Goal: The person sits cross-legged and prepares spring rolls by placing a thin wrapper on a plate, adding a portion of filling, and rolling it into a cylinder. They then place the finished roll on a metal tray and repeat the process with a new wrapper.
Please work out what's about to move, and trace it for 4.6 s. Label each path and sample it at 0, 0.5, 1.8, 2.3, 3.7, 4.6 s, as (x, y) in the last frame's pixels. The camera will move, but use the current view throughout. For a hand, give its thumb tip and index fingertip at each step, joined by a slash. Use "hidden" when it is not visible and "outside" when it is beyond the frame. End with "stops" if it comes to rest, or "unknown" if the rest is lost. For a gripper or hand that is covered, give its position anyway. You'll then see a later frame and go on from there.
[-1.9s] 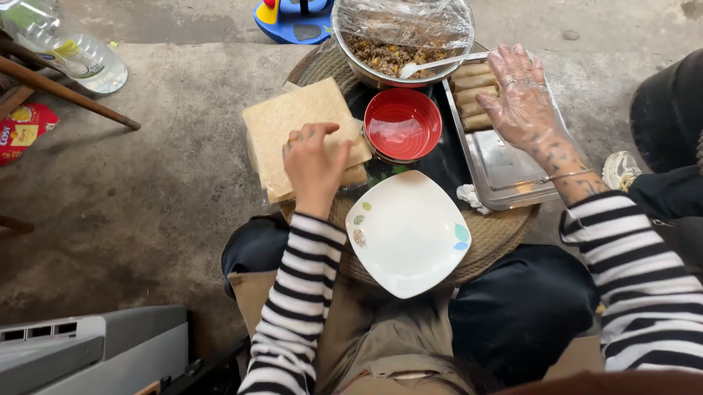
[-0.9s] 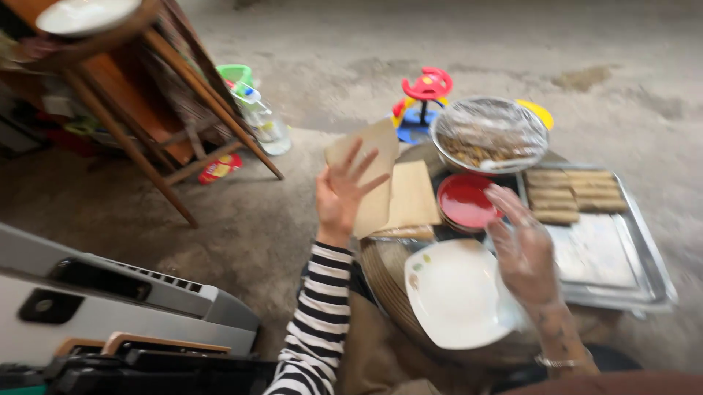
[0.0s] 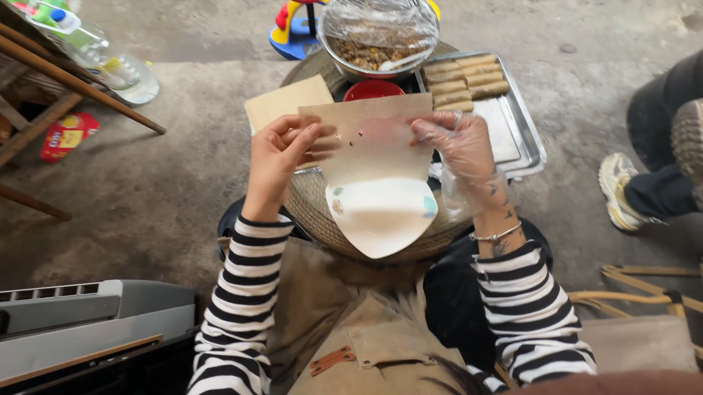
square rice paper wrapper: (373, 154) (394, 130) (375, 202) (377, 204) (372, 213) (370, 211)
left hand: (318, 129)/(317, 118) (338, 140)/(334, 137) (338, 204)/(336, 199) (361, 178)/(353, 161) (369, 173)/(361, 180) (359, 165)/(366, 179)
right hand: (407, 125)/(411, 118) (449, 117)/(461, 107) (379, 224)/(378, 211) (370, 197)/(376, 168) (372, 177)/(376, 178) (370, 178)/(372, 184)

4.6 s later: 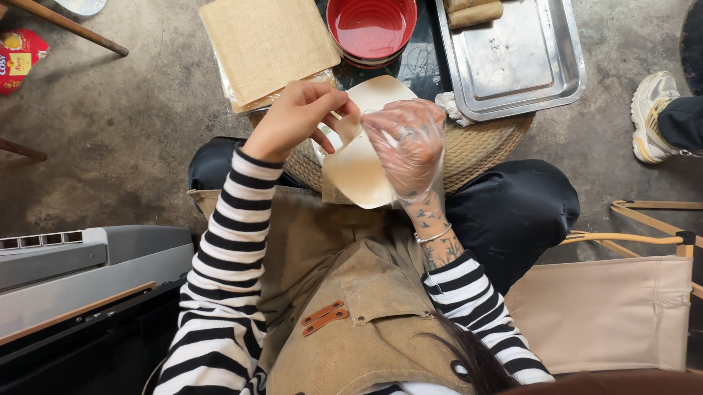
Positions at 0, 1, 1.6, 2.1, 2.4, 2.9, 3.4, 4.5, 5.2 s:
square rice paper wrapper: (362, 156) (367, 147) (370, 140) (369, 140) (371, 143) (377, 139) stops
narrow rice paper strip: (347, 127) (343, 123) (264, 181) (225, 219) (248, 216) (341, 168) (371, 139) (374, 151) (378, 143)
left hand: (347, 96)/(358, 114) (344, 110)/(342, 108) (216, 210)/(225, 207) (188, 224)/(200, 223) (210, 216)/(216, 214) (302, 137)/(313, 137) (332, 106)/(328, 107) (320, 145)/(316, 147) (346, 91)/(344, 96)
right hand: (361, 114)/(364, 122) (382, 105)/(377, 108) (388, 84)/(392, 81) (389, 84)/(392, 70) (346, 171)/(371, 115) (372, 185)/(362, 169) (409, 164)/(413, 167) (437, 122)/(440, 129) (399, 192)/(400, 195)

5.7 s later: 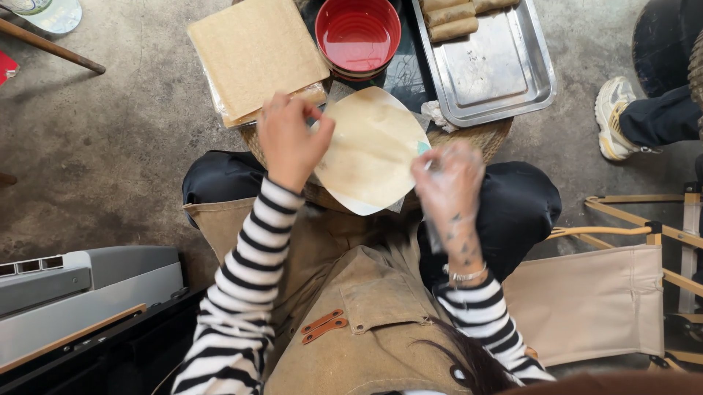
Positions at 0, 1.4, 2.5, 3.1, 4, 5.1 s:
left hand: (323, 122)/(315, 124) (303, 159)/(288, 147) (320, 163)/(312, 160) (341, 160)/(334, 140) (276, 90)/(274, 74) (299, 5)/outside
right hand: (420, 161)/(428, 167) (363, 51)/(349, 50) (349, 180)/(356, 147) (365, 143)/(386, 99) outside outside

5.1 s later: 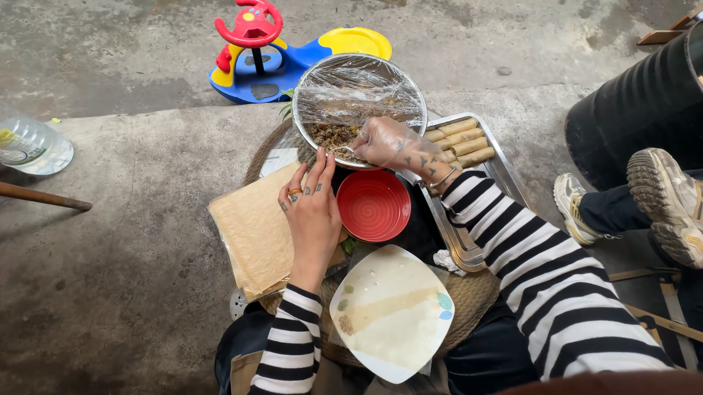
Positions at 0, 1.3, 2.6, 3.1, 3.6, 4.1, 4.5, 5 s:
white plastic spoon: (351, 146) (360, 138) (368, 150) (372, 155) (365, 136) (359, 135) (355, 148) (365, 140)
right hand: (358, 156)/(356, 157) (359, 142)/(356, 142) (371, 157)/(375, 160) (382, 155)/(375, 154) (365, 140)/(362, 135) (373, 130)/(365, 128) (365, 150)/(359, 149) (371, 143)/(366, 138)

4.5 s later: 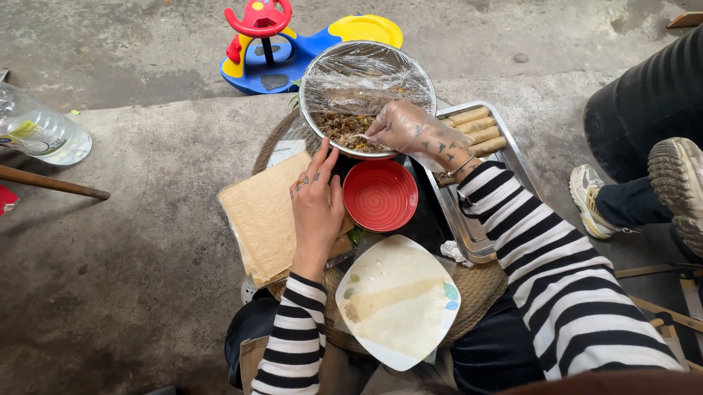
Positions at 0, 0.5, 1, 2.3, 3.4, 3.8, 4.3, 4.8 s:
white plastic spoon: (361, 136) (372, 127) (397, 113) (410, 301) (414, 299) (444, 255) (382, 140) hidden
portion of minced filling: hidden (357, 131) (379, 110) (403, 314) (403, 320) (407, 327) stops
left hand: (334, 179)/(339, 149) (334, 179)/(338, 149) (332, 174)/(336, 146) (381, 355)/(360, 339) (368, 353)/(333, 336) (360, 342)/(351, 328) (345, 359)/(341, 345) (341, 336)/(329, 319)
right hand: (372, 138)/(366, 137) (378, 131)/(374, 126) (399, 113)/(399, 109) (426, 302)/(419, 297) (420, 301)/(419, 292) (446, 274)/(442, 253) (394, 133)/(398, 140) (420, 297)/(423, 288)

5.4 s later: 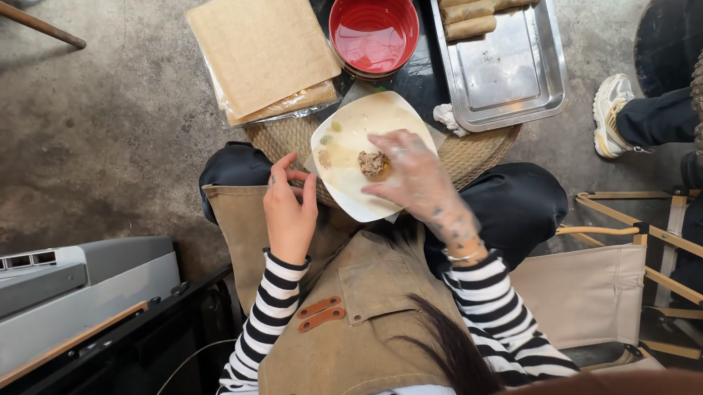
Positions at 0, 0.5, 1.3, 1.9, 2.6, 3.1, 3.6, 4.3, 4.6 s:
left hand: (308, 177)/(294, 158) (314, 172)/(304, 156) (340, 167)/(339, 157) (313, 163)/(311, 152) (323, 164)/(306, 147) stops
right hand: (356, 189)/(369, 140) (375, 175)/(358, 156) (362, 177)/(368, 156) (365, 180)/(371, 143) (372, 171)/(371, 146) (373, 175)/(378, 137) (370, 165)/(377, 155) (359, 161)/(368, 154) (393, 155)/(402, 152)

